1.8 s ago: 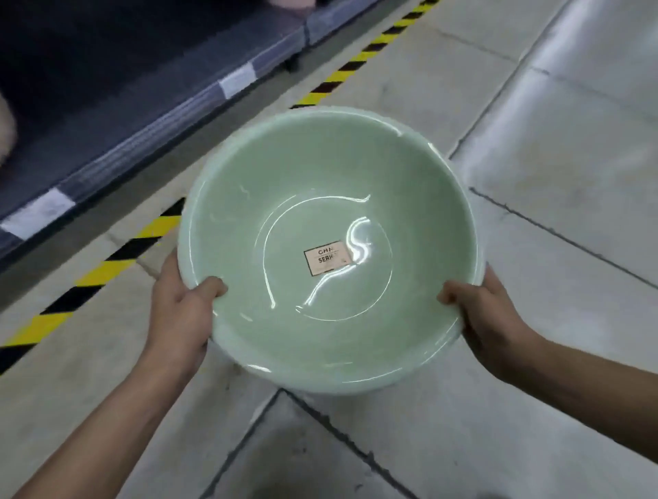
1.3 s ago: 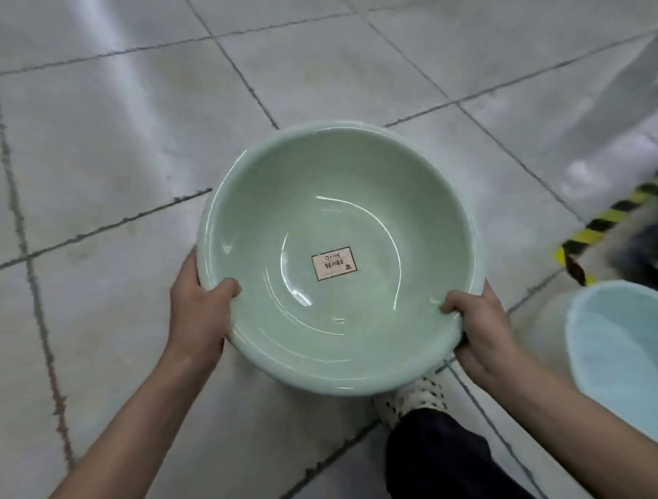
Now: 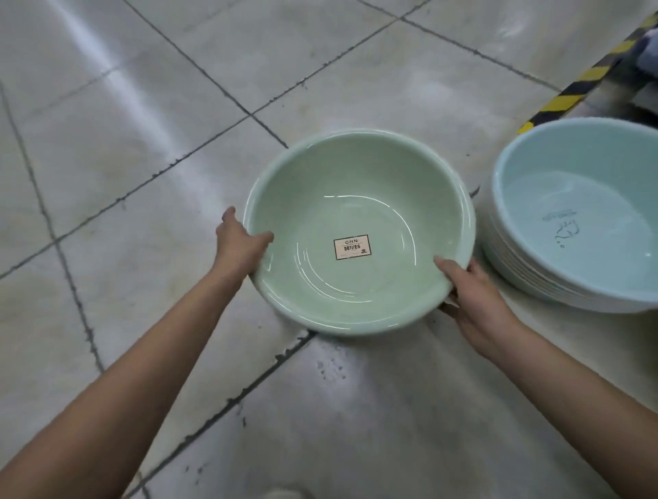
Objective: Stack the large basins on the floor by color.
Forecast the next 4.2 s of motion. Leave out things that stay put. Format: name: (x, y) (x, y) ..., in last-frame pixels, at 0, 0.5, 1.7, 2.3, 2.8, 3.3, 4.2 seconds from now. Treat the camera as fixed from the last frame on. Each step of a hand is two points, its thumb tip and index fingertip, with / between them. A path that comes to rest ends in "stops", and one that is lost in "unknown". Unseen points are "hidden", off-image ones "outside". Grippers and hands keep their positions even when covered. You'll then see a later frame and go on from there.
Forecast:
large green basin: (359, 233) (355, 313) stops
large light blue basin stack with cartoon print: (576, 214) (584, 216) (378, 137) (361, 210) (358, 217) (320, 214) (320, 214)
left hand: (272, 237)/(243, 212) (559, 151)/(510, 150) (267, 164)/(266, 151) (274, 236)/(277, 223) (272, 238)/(273, 200) (477, 200)/(475, 159) outside
right hand: (432, 259)/(435, 252) outside (481, 180)/(477, 163) (439, 236)/(440, 226) (430, 244)/(451, 199) (632, 262)/(654, 241) outside

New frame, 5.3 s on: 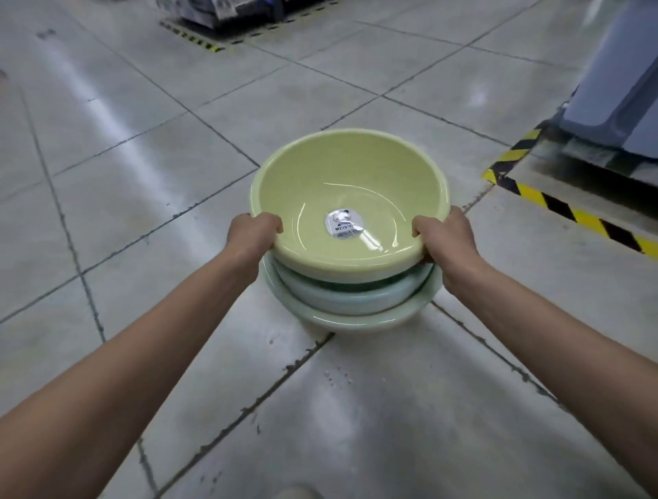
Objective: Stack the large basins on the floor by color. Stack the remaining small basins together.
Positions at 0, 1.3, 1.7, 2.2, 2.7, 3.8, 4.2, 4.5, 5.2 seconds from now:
yellow basin stack with panda sticker: (350, 206) hidden hidden (356, 291) (356, 291) (356, 291) (356, 291) (356, 291) hidden
medium light blue basin with sticker: outside outside outside outside (410, 151) (347, 215) (349, 215) (358, 215) hidden
left hand: (280, 225)/(273, 225) outside outside (582, 296)/(598, 282) (328, 172)/(324, 151) (289, 223)/(297, 190) (292, 186)/(284, 175) (442, 141)/(436, 134) outside
right hand: (415, 226)/(419, 212) outside outside outside (495, 181)/(492, 137) (411, 229)/(414, 193) (422, 208)/(440, 192) (557, 210)/(570, 195) outside

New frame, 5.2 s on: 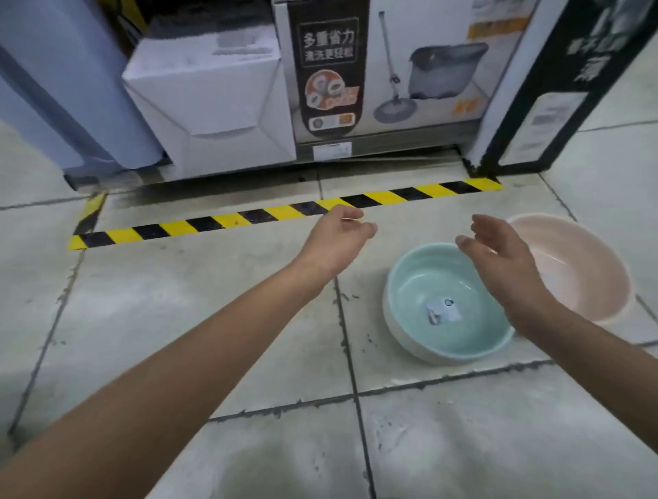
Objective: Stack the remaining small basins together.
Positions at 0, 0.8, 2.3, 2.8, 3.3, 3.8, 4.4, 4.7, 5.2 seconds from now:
small mint basin stack with sticker: (448, 302) (449, 301) (583, 258) (574, 267) (573, 267) (404, 229) outside outside outside
small pink basin: (571, 270) (571, 270) (571, 270) (571, 270) (543, 329) (397, 296) outside outside outside
left hand: (374, 222)/(365, 215) (484, 247)/(464, 245) (522, 247)/(520, 234) (513, 254)/(507, 227) (526, 248)/(518, 234) (365, 225)/(362, 210) outside unknown
right hand: (458, 234)/(469, 214) (526, 300)/(516, 316) (631, 286)/(631, 269) (627, 298)/(613, 270) (621, 288)/(617, 268) (452, 226)/(453, 213) outside outside outside

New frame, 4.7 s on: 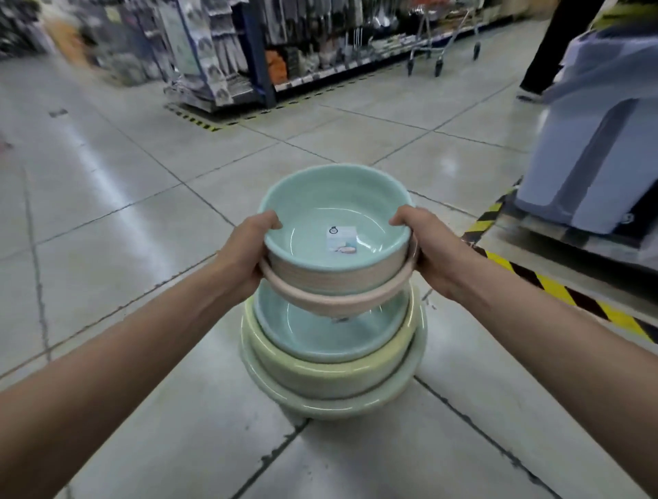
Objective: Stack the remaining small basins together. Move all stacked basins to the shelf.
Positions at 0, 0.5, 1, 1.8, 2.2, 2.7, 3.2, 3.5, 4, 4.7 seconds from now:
large green basin: (334, 407) (334, 407) (334, 407) (336, 412) (312, 369) hidden hidden hidden outside outside
yellow basin stack with panda sticker: (331, 369) (331, 369) (331, 369) (334, 383) (298, 322) hidden hidden hidden hidden outside
medium light blue basin with sticker: (331, 331) (331, 331) (331, 331) (325, 352) (267, 248) hidden hidden hidden hidden outside
small mint basin stack with sticker: (336, 226) (322, 269) (326, 274) (328, 274) (259, 163) hidden hidden hidden hidden hidden
small pink basin: (338, 303) (321, 339) (323, 344) (327, 341) (271, 242) hidden hidden hidden hidden outside
left hand: (284, 228)/(295, 223) (273, 262)/(276, 250) (272, 268)/(274, 250) (255, 281)/(264, 280) (142, 187)/(163, 191) unknown
right hand: (390, 222)/(380, 219) (376, 269)/(368, 268) (378, 273)/(366, 274) (388, 263)/(381, 270) (350, 126)/(340, 139) unknown

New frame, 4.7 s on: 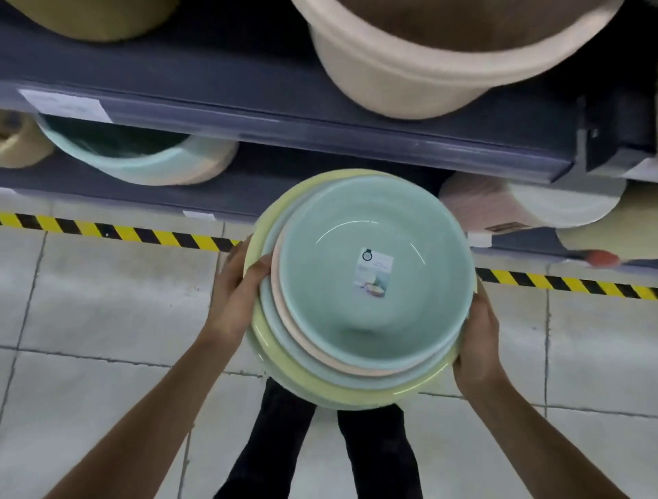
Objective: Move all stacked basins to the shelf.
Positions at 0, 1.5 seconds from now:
large green basin: (344, 405) (362, 222)
yellow basin stack with panda sticker: (344, 395) (362, 200)
medium light blue basin with sticker: (350, 382) (366, 190)
small mint basin stack with sticker: (376, 274) (370, 141)
small pink basin: (344, 369) (369, 181)
left hand: (269, 251)/(270, 228) (315, 139)/(314, 146)
right hand: (460, 288)/(451, 267) (422, 145)/(424, 151)

